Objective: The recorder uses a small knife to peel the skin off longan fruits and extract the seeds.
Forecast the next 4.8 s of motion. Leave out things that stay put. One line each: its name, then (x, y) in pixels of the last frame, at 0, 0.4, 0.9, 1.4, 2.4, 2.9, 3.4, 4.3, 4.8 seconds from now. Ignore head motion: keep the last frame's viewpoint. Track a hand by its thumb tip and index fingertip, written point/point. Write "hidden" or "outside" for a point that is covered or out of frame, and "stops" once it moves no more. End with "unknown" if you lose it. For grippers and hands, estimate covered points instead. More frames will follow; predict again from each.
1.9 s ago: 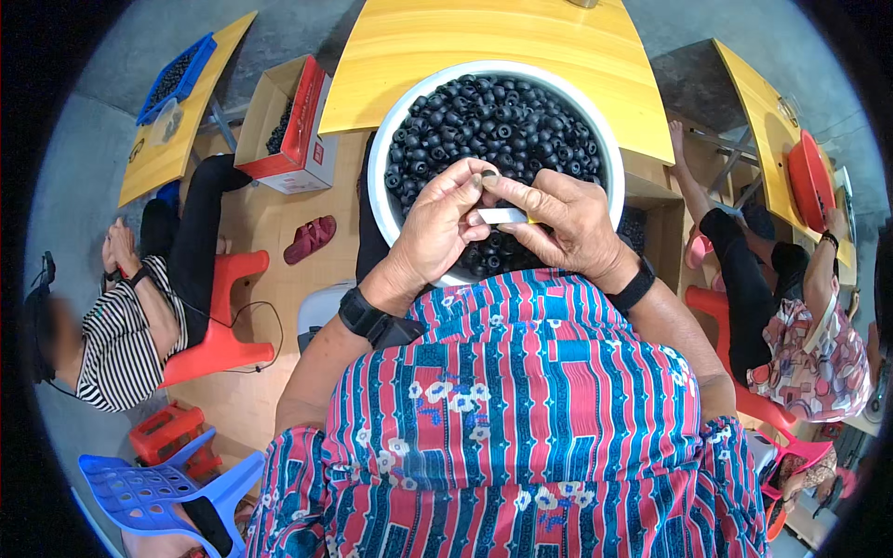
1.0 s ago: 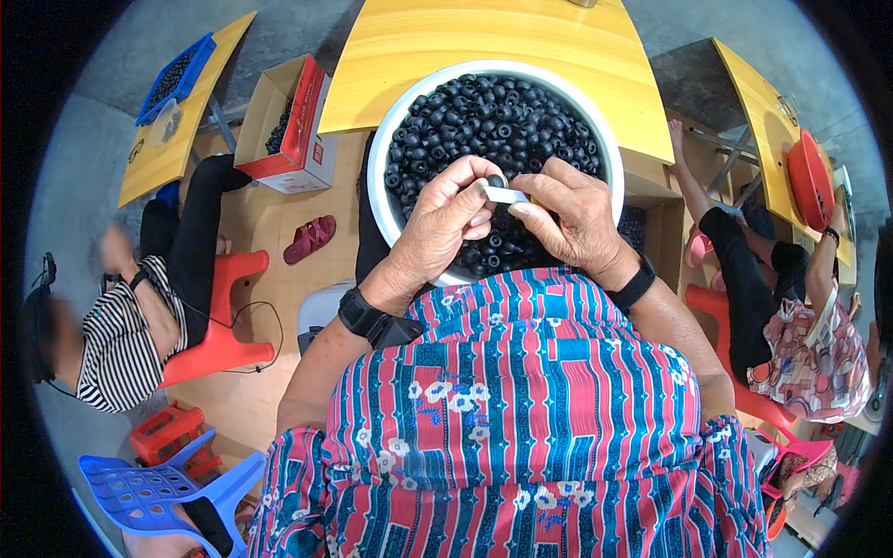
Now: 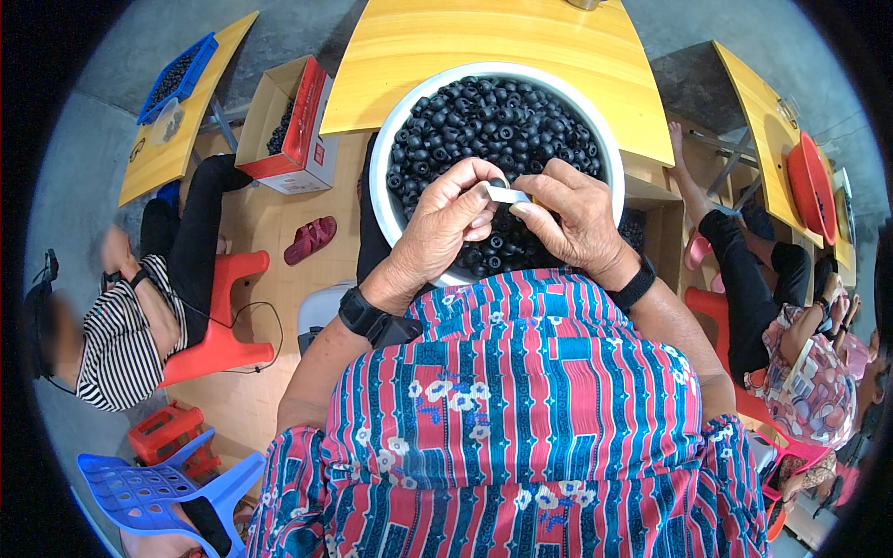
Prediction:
small yellow-handled knife: (523, 197) (524, 181) (499, 171) (473, 162) (539, 158) (541, 166) (543, 187) (522, 195) (522, 193)
dark round longan fruit: (497, 186) (499, 194) (514, 183) (712, 225) hidden hidden hidden hidden hidden
dark round longan fruit: hidden hidden hidden hidden hidden (493, 177) (515, 185) (493, 177) (495, 177)
left hand: (484, 182)/(501, 182) (483, 187)/(500, 189) (507, 171)/(513, 179) (730, 210)/(716, 211) (476, 208)/(485, 185) (490, 190)/(496, 172) (503, 177)/(519, 184) (479, 172)/(496, 180) (482, 174)/(499, 181)
right hand: (515, 211)/(522, 190) (518, 194)/(525, 180) (510, 175)/(521, 177) (487, 193)/(486, 158) (530, 167)/(534, 154) (531, 178)/(534, 161) (517, 199)/(521, 172) (516, 208)/(526, 193) (513, 207)/(529, 192)

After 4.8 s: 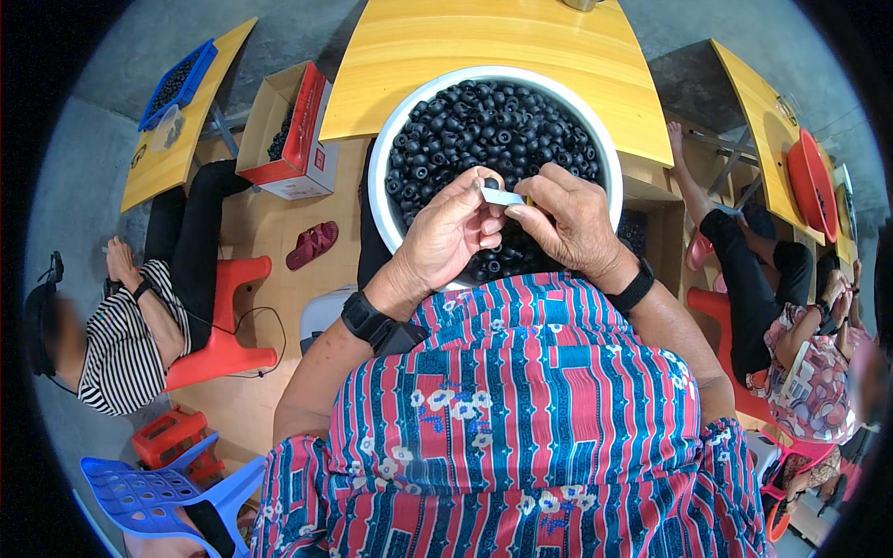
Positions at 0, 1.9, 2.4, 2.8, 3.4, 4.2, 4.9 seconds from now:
small yellow-handled knife: (519, 199) (528, 163) (515, 210) (514, 212) (553, 170) (560, 179) (522, 215)
dark round longan fruit: hidden hidden hidden hidden hidden (509, 144) (490, 196)
left hand: (478, 181)/(496, 188) (474, 176)/(488, 190) (470, 180)/(494, 181) (465, 181)/(487, 179) (451, 150)/(478, 159) (497, 154)/(497, 135) (473, 188)/(498, 202)
right hand: (510, 214)/(526, 198) (527, 179)/(531, 172) (503, 224)/(490, 175) (503, 225)/(487, 182) (527, 179)/(529, 141) (539, 186)/(537, 152) (516, 228)/(524, 209)

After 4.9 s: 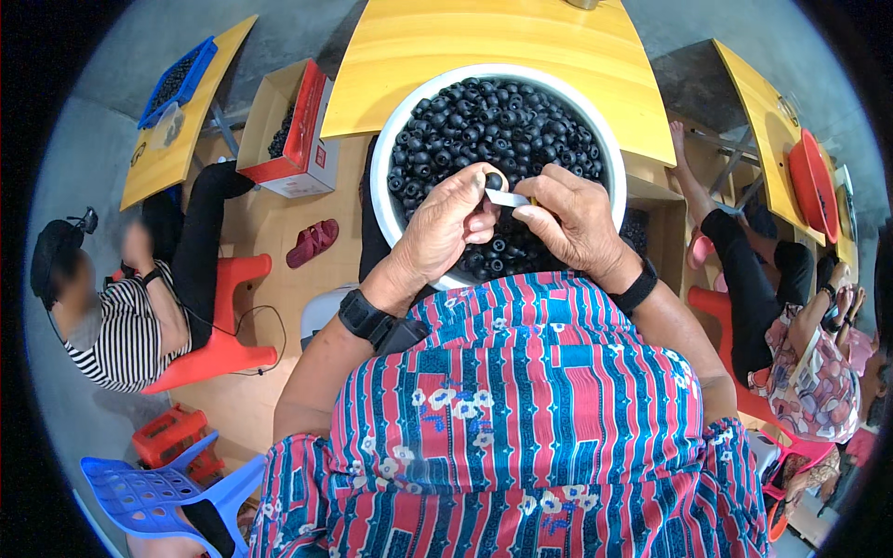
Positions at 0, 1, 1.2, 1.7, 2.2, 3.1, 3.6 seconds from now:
small yellow-handled knife: (523, 201) (521, 195) (521, 195) (539, 180) (537, 199) (520, 197) (518, 197)
dark round longan fruit: (493, 181) (492, 181) (492, 181) (494, 186) (504, 196) (493, 184) (493, 184)
left hand: (475, 173)/(500, 188) (476, 171)/(503, 191) (476, 172)/(502, 190) (481, 176)/(502, 196) (499, 187)/(513, 195) (478, 170)/(499, 188) (479, 173)/(498, 193)
right hand: (518, 213)/(526, 196) (518, 208)/(527, 192) (518, 208)/(528, 194) (526, 190)/(526, 167) (514, 208)/(512, 181) (516, 209)/(524, 193) (515, 209)/(523, 193)

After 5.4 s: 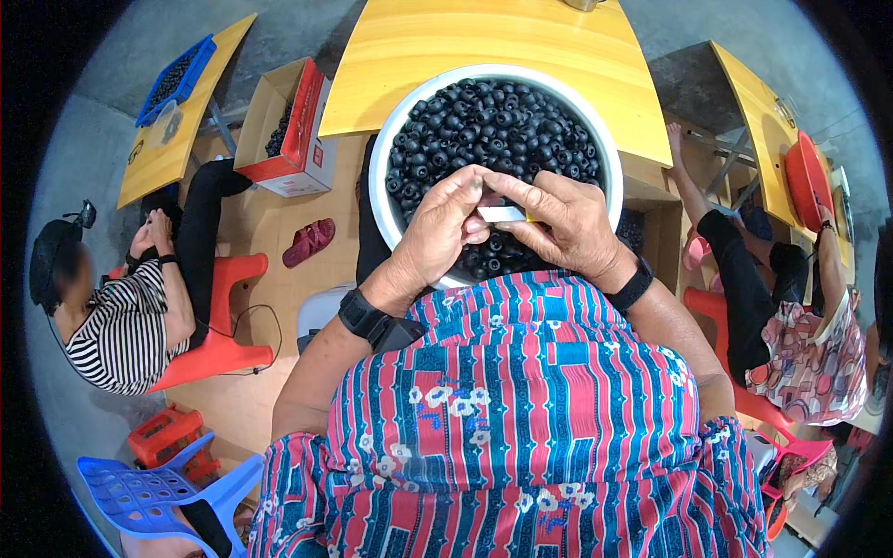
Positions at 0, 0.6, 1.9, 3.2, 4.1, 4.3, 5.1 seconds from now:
small yellow-handled knife: (518, 215) (522, 201) (526, 175) (532, 188) (519, 179) (516, 178) (537, 185)
dark round longan fruit: (484, 180) (493, 185) (491, 186) (490, 184) (493, 185) (493, 190) (512, 192)
left hand: (478, 177)/(501, 188) (477, 175)/(502, 191) (479, 177)/(498, 196) (475, 168)/(498, 188) (476, 171)/(496, 195) (479, 177)/(498, 196) (497, 189)/(502, 189)
right hand: (504, 225)/(491, 173) (513, 215)/(526, 195) (521, 187)/(526, 173) (514, 207)/(515, 172) unknown

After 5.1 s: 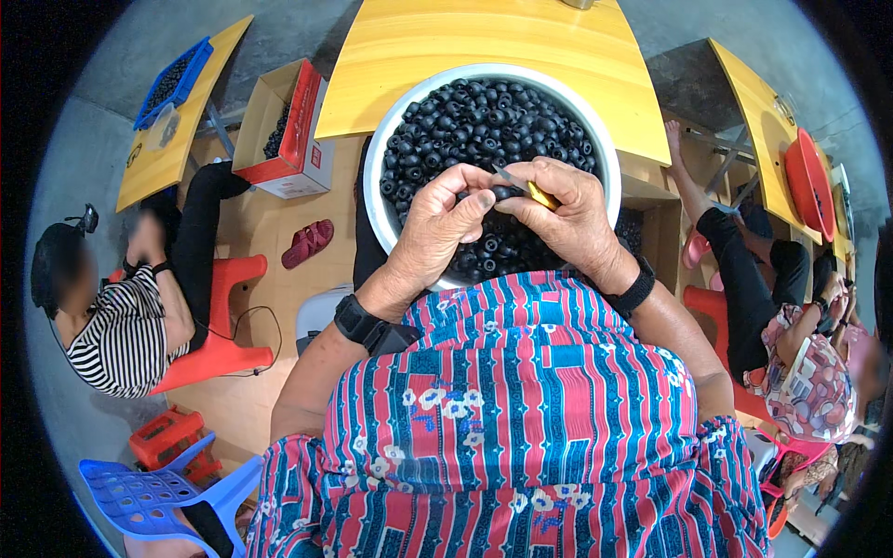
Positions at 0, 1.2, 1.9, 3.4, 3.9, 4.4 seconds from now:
small yellow-handled knife: (527, 187) (511, 197) (511, 201) (511, 204) (570, 159) (556, 165)
dark round longan fruit: (502, 194) (483, 191) (485, 190) (482, 187) hidden hidden
left hand: (487, 192)/(492, 192) (469, 180)/(492, 186) (476, 184)/(492, 193) (472, 188)/(491, 187) (484, 239)/(487, 233) (483, 240)/(486, 225)
right hand: (504, 207)/(502, 178) (511, 209)/(512, 197) (507, 214)/(515, 199) (501, 216)/(485, 173) (545, 160)/(540, 133) (533, 169)/(526, 149)

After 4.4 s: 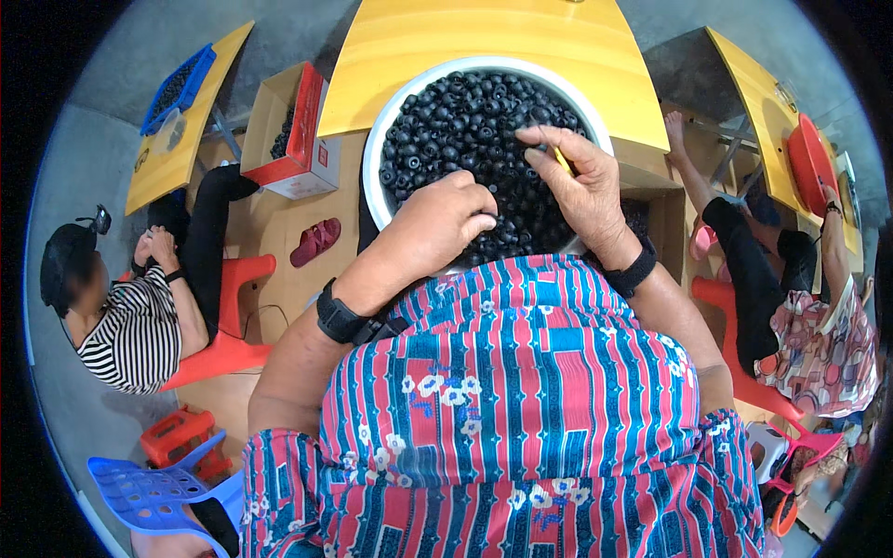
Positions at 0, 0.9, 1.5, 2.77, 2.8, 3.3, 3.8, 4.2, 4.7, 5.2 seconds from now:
small yellow-handled knife: (554, 152) (529, 173) (511, 192) (534, 168) (530, 172) (510, 202) (530, 168) (512, 191) (513, 188) (536, 138)
dark round longan fruit: hidden (505, 179) (482, 172) (486, 178) (486, 178) (477, 170) (490, 179) (487, 178) (489, 177) hidden
left hand: (486, 229)/(488, 214) (488, 164)/(506, 177) (467, 163)/(490, 174) (472, 170)/(494, 180) (472, 170)/(493, 178) (465, 163)/(488, 169) (475, 170)/(496, 178) (474, 170)/(493, 180) (477, 173)/(497, 180) (443, 154)/(472, 156)
right hand: (532, 157)/(523, 136) (504, 194)/(502, 163) (505, 206)/(514, 189) (515, 185)/(508, 154) (514, 189)/(504, 153) (509, 210)/(482, 165) (514, 185)/(511, 151) (505, 203)/(516, 189) (506, 200)/(518, 186) (542, 145)/(535, 152)

